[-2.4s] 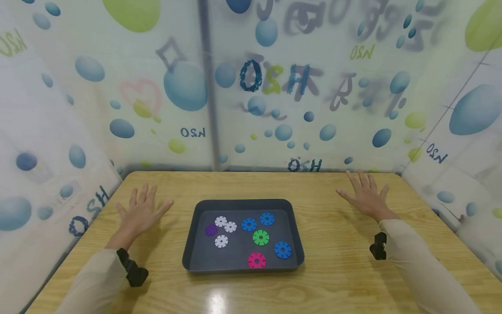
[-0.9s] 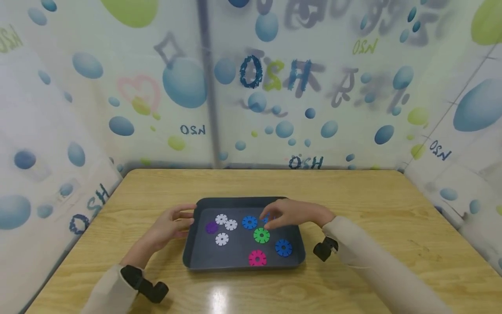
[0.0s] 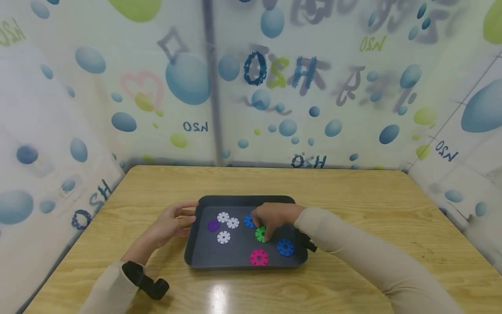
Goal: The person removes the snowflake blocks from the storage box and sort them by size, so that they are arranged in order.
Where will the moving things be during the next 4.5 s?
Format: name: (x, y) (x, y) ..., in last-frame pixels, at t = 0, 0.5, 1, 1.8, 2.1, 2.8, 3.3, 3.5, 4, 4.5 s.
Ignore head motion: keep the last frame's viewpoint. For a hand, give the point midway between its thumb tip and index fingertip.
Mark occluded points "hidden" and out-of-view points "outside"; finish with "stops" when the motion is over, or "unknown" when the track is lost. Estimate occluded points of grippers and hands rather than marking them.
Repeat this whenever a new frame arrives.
green snowflake block: (263, 234) (264, 233) (272, 229) (313, 214) (312, 219) stops
right hand: (257, 235) (259, 233) (267, 226) (310, 211) (309, 216) (306, 215) (298, 207) (287, 211) (274, 233) (277, 244)

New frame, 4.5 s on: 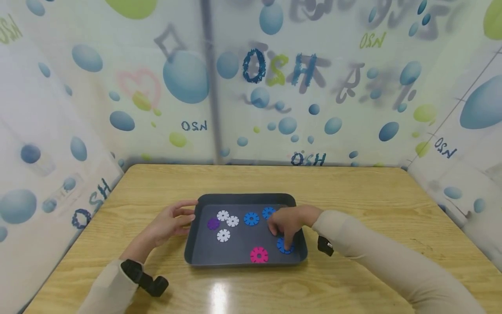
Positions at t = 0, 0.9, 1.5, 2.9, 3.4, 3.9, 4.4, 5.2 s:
blue snowflake block: (285, 245) (285, 244) (283, 240) (327, 214) stops
right hand: (277, 242) (280, 243) (277, 236) (323, 212) (322, 212) (308, 207) (273, 226) (254, 252)

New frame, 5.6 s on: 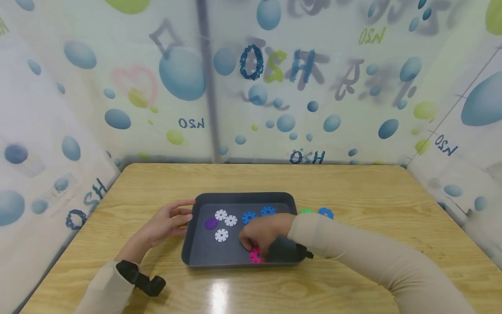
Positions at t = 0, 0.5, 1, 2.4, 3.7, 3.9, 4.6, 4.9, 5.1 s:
pink snowflake block: (257, 255) (258, 254) (265, 250) (342, 211) (345, 215) stops
right hand: (254, 256) (255, 254) (258, 249) (338, 208) (339, 213) (338, 212) (308, 201) (285, 204) (274, 204)

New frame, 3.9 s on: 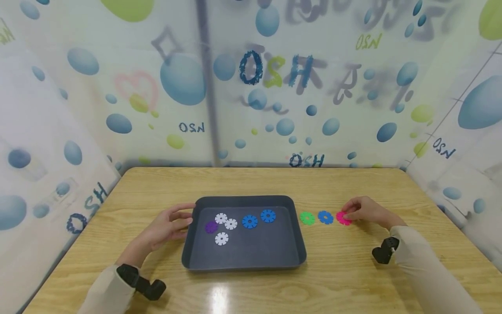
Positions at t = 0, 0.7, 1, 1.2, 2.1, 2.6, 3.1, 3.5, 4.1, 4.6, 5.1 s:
blue snowflake block: (268, 215) (268, 215) (268, 215) (268, 215) (268, 215) (266, 216) (266, 216) (267, 215) (281, 202) (314, 201) (344, 206)
right hand: (338, 214) (308, 204) (284, 206) (274, 207) (259, 218) (261, 218) (262, 219) (262, 216) (273, 203) (308, 200) (340, 205)

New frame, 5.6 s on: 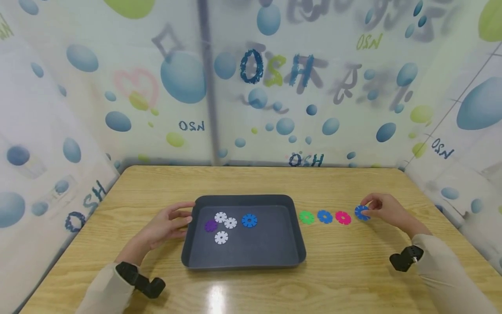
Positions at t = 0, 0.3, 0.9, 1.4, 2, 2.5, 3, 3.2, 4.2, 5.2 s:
blue snowflake block: (249, 221) (249, 221) (249, 221) (249, 221) (249, 221) (249, 221) (249, 221) (249, 221) (248, 220) (267, 209)
right hand: (357, 209) (357, 214) (358, 216) (349, 199) (297, 203) (271, 204) (251, 212) (245, 217) (241, 221) (262, 206)

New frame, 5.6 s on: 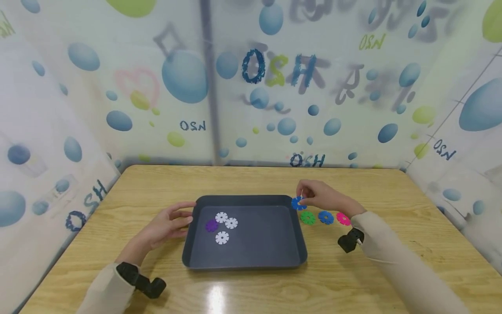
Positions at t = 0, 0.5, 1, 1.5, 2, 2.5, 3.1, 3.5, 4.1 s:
blue snowflake block: (299, 203) (336, 202) (368, 209) (383, 221) stops
right hand: (294, 201) (333, 200) (366, 205) (380, 216) (379, 219) (379, 220) (355, 199) (314, 196) (256, 208)

